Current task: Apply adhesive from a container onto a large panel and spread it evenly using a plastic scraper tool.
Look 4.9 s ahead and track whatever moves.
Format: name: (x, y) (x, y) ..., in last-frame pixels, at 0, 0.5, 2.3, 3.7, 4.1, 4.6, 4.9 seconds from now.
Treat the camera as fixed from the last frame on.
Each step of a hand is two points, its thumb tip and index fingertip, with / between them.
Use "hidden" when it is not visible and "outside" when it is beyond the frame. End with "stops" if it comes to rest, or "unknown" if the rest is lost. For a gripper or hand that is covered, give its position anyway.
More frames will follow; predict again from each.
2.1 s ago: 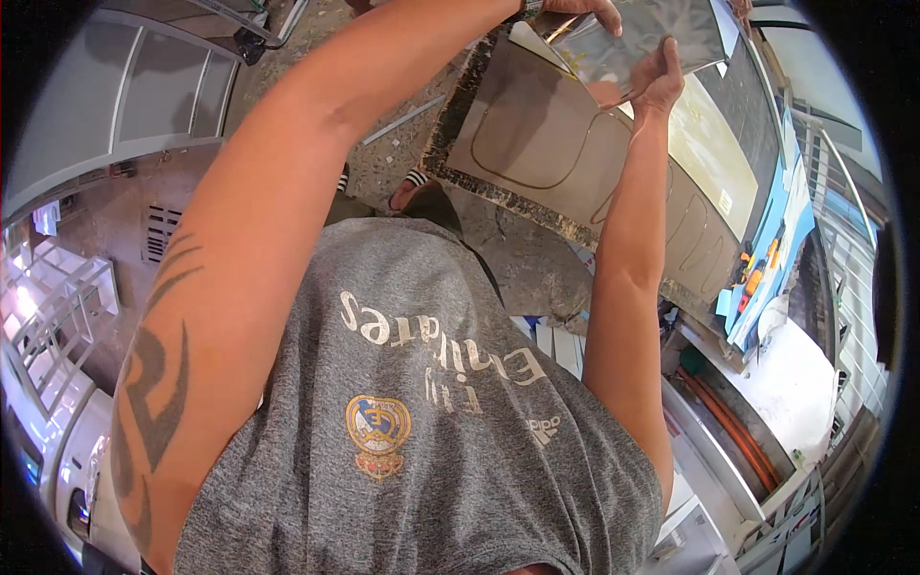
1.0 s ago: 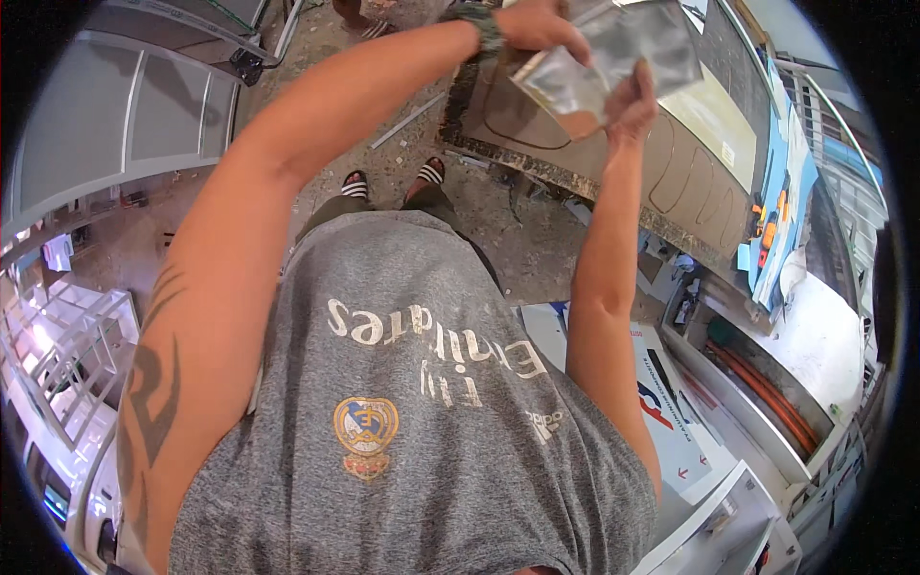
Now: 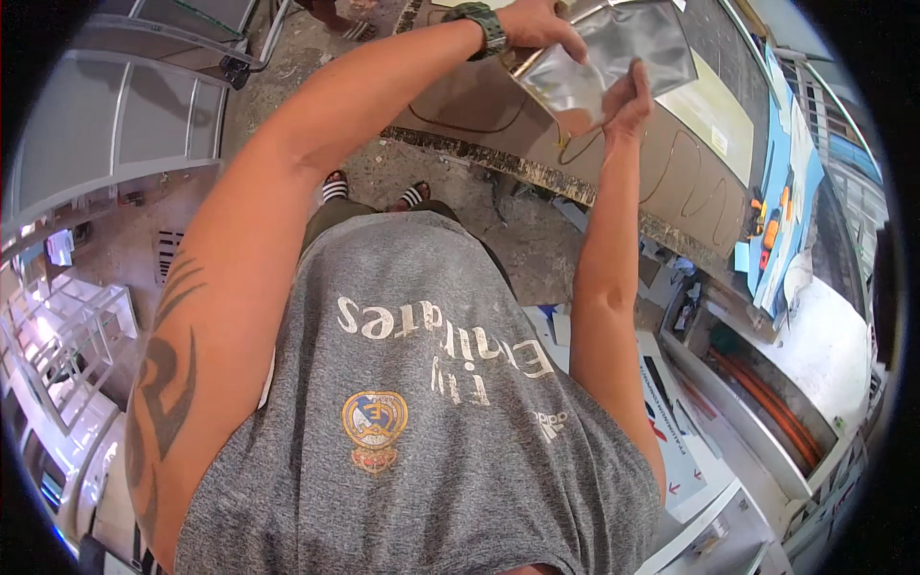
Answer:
shiny metal adhesive can: (607, 60) (490, 9) outside outside hidden hidden hidden
left hand: (591, 62)/(571, 35) (480, 6)/outside outside (262, 240)/(258, 240) (281, 261)/(280, 262) (279, 205)/(283, 197) (298, 167)/(307, 169)
right hand: (640, 70)/(633, 64) outside (638, 7)/(614, 5) outside (746, 7)/(748, 0) (634, 318)/(628, 319) (679, 324)/(674, 324)

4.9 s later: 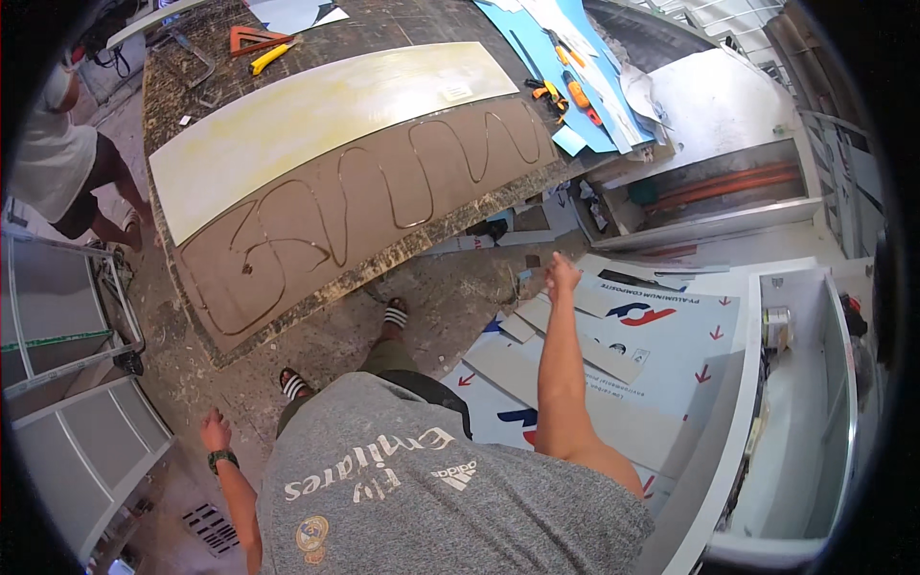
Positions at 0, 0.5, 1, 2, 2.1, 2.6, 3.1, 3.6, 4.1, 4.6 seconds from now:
long brown panel: (367, 194) (367, 194) (356, 206) (355, 215) (355, 218) (366, 212) stops
square blue and brown plastic scraper: (569, 139) (569, 139) (569, 139) (569, 139) (569, 139) (569, 139) (563, 140) (577, 128) (583, 149) (576, 169)
left hand: (216, 413)/(224, 409) (262, 425)/(260, 421) (219, 374)/(217, 367) (190, 350)/(203, 369) (189, 364)/(193, 372) (208, 418)/(200, 416) (370, 402)/(369, 400) (475, 259)/(470, 260) (544, 210)/(530, 204) (574, 186)/(566, 183)
right hand: (563, 250)/(561, 253) (559, 162)/(554, 162) (557, 155)/(549, 157) (565, 158)/(554, 163) (559, 158)/(549, 162) (570, 171)/(575, 161) (572, 146)/(565, 132) (581, 127)/(573, 123) (585, 149)/(576, 143) (577, 176)/(570, 165)

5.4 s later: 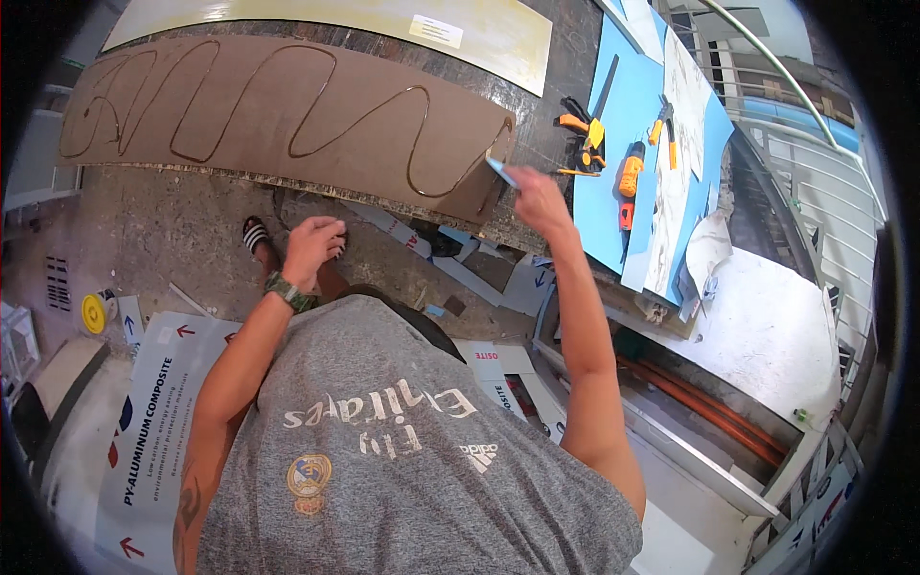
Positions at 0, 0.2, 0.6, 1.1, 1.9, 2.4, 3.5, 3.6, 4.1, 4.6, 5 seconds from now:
square blue and brown plastic scraper: (502, 171) (509, 154) (507, 172) (524, 192) (504, 194) (471, 182) (473, 183) (489, 189) (462, 200) (465, 209) (473, 183)
left hand: (338, 227)/(338, 224) (297, 243)/(298, 238) (243, 260)/(245, 256) (224, 285)/(225, 283) (203, 301)/(205, 286) (194, 294)/(196, 284) (185, 290)/(186, 278) (183, 291)/(186, 278) (177, 297)/(181, 284) (195, 291)/(198, 279) (192, 294)/(196, 280)
right hand: (524, 187)/(510, 170) (529, 190)/(511, 167) (516, 200)/(507, 181) (535, 204)/(536, 191) (515, 200)/(521, 199) (498, 204)/(502, 202) (499, 207)/(504, 204) (510, 212)/(514, 207) (507, 235)/(491, 204) (506, 243)/(490, 213) (508, 230)/(499, 206)

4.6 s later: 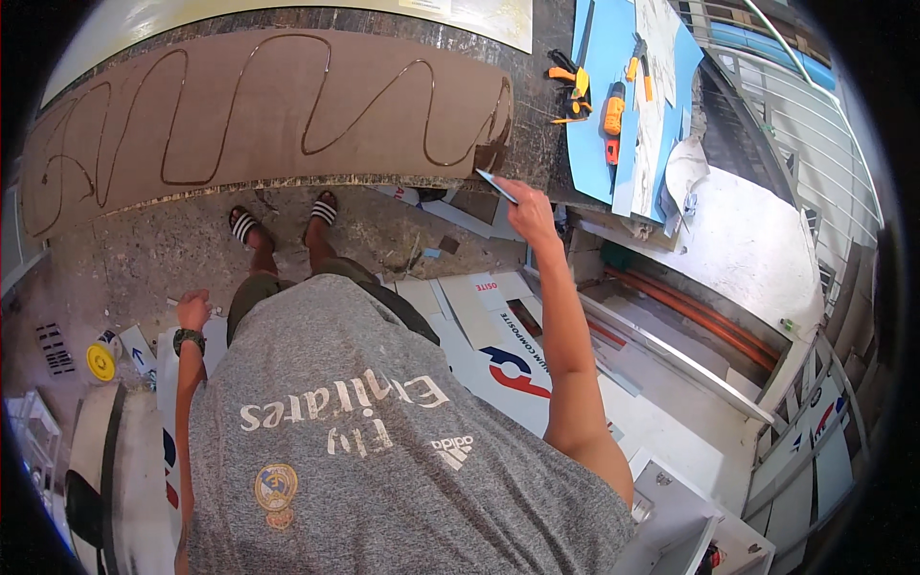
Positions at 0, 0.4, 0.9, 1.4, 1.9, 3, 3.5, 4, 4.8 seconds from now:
square blue and brown plastic scraper: (496, 185) (504, 163) (495, 163) (497, 177) (497, 172) (502, 189) (511, 168) (379, 134) (498, 159)
left hand: (205, 305)/(204, 293) (204, 309)/(203, 294) (204, 295)/(204, 290) (197, 297)/(195, 291) (197, 292)/(198, 292) (197, 302)/(200, 291) (195, 298)/(194, 290) (194, 305)/(193, 295) (187, 304)/(185, 288)
right hand: (516, 196)/(498, 172) (518, 186)/(507, 165) (508, 185)/(497, 168) (506, 190)/(498, 173) (508, 188)/(503, 170) (519, 210)/(500, 188) (511, 176)/(514, 172) (388, 147)/(401, 149) (491, 164)/(497, 153)

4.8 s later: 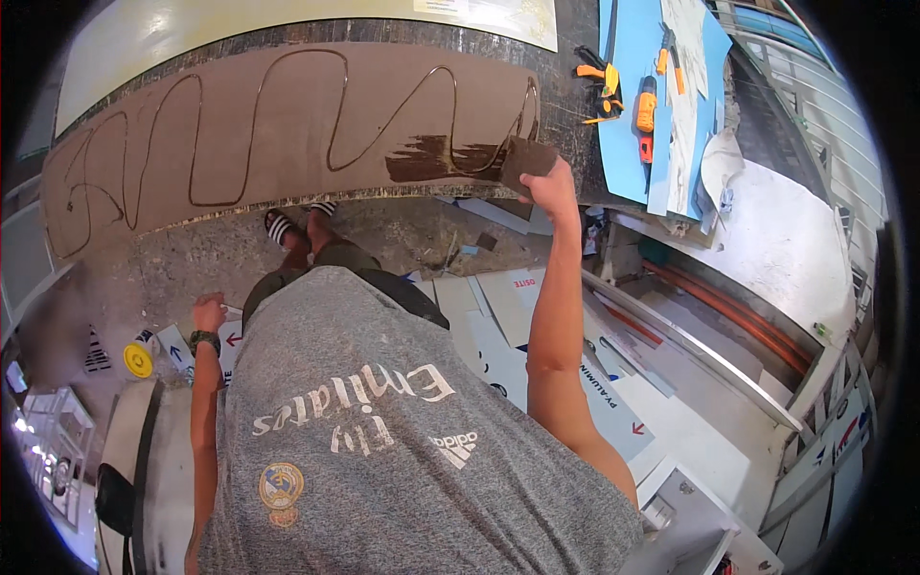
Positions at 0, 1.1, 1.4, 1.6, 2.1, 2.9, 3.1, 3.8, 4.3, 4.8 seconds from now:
square blue and brown plastic scraper: (528, 165) (537, 163) (542, 167) (538, 155) (525, 157) (470, 151) (352, 151) (475, 146) (543, 174) (405, 143)
left hand: (224, 308)/(221, 292) (199, 278)/(199, 274) (169, 312)/(168, 300) (167, 330)/(165, 318) (179, 302)/(177, 293) (193, 285)/(194, 284) (192, 285)/(193, 285) (189, 295)/(189, 293) stops
right hand: (520, 171)/(527, 159) (531, 175)/(542, 167) (533, 177)/(543, 169) (541, 175)/(548, 171) (522, 176)/(525, 171) (468, 182)/(467, 179) (367, 188)/(369, 183) (476, 164)/(482, 159) (528, 176)/(530, 177) (400, 176)/(404, 151)

